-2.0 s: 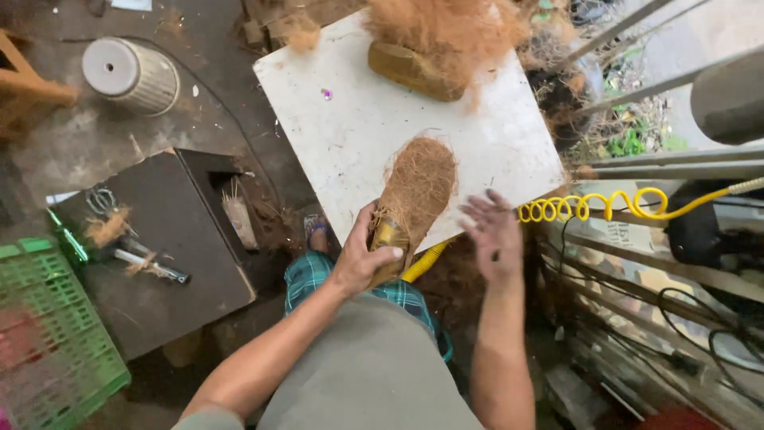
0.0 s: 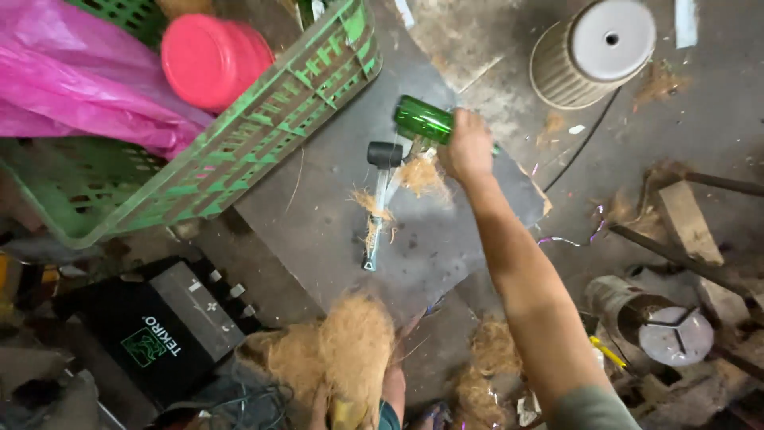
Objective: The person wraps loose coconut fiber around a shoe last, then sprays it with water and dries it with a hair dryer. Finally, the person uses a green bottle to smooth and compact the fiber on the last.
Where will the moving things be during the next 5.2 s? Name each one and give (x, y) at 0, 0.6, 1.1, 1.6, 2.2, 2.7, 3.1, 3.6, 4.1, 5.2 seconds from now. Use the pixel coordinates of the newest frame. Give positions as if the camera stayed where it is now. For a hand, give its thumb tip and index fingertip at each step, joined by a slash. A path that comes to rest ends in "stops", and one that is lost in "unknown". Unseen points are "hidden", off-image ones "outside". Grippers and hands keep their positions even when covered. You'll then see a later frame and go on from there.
green glass bottle: (434, 123) outside outside outside hidden hidden hidden hidden outside outside
right hand: (446, 138)/(454, 119) outside outside outside outside outside outside outside outside outside

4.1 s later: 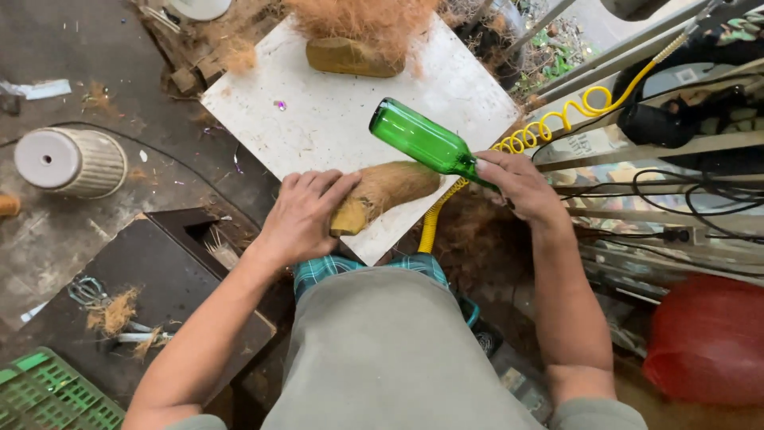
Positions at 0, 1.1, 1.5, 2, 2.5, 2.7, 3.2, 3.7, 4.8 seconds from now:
fiber-wrapped shoe last: (380, 193) (382, 186) (384, 188) (392, 182) (392, 179) (385, 171) (391, 181) (391, 153) (397, 156)
green glass bottle: (430, 143) (453, 140) (437, 158) (442, 146) (444, 149) (469, 144) (461, 141) (465, 112) (457, 123)
left hand: (328, 235)/(354, 176) (371, 255)/(355, 195) (379, 253)/(362, 199) (393, 238)/(377, 197) (389, 243)/(380, 194) (374, 237)/(356, 178) (367, 242)/(361, 174) (392, 228)/(365, 168) (383, 222)/(359, 153)
right hand: (480, 162)/(466, 155) (486, 192)/(474, 177) (479, 178)/(452, 198) (474, 172)/(441, 189) (485, 171)/(445, 197) (506, 175)/(476, 196) (501, 154)/(479, 188) (489, 163)/(462, 174) (473, 186)/(497, 136)

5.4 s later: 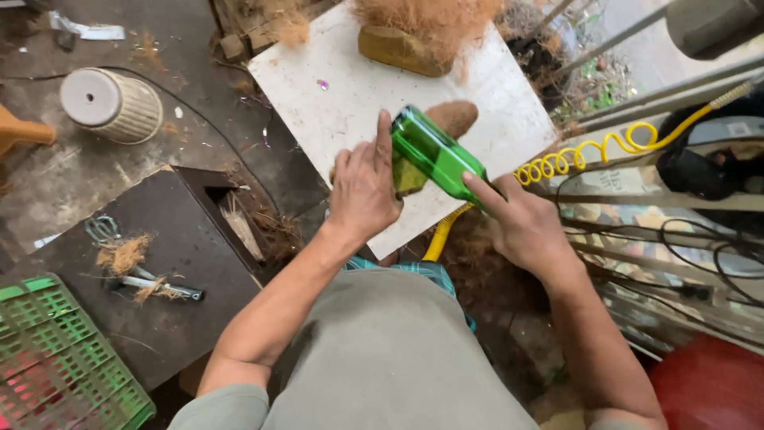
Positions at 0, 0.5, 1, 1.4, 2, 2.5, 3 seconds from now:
fiber-wrapped shoe last: (412, 153) (402, 167) (394, 159) (404, 173) (377, 128) (363, 168) (376, 207)
green glass bottle: (442, 158) (431, 154) (451, 124) (529, 117) (552, 136) (387, 223) (433, 160)
left hand: (384, 189)/(379, 116) (371, 187)/(404, 133) (370, 182)/(393, 140) (373, 187)/(424, 169) (355, 172)/(355, 158) (340, 128)/(358, 123) (347, 156)/(385, 158)
right hand: (492, 204)/(466, 171) (463, 200)/(470, 148) (459, 185)/(479, 147) (482, 176)/(481, 160) (467, 180)/(478, 172) (417, 263)/(430, 209) (445, 222)/(446, 183)

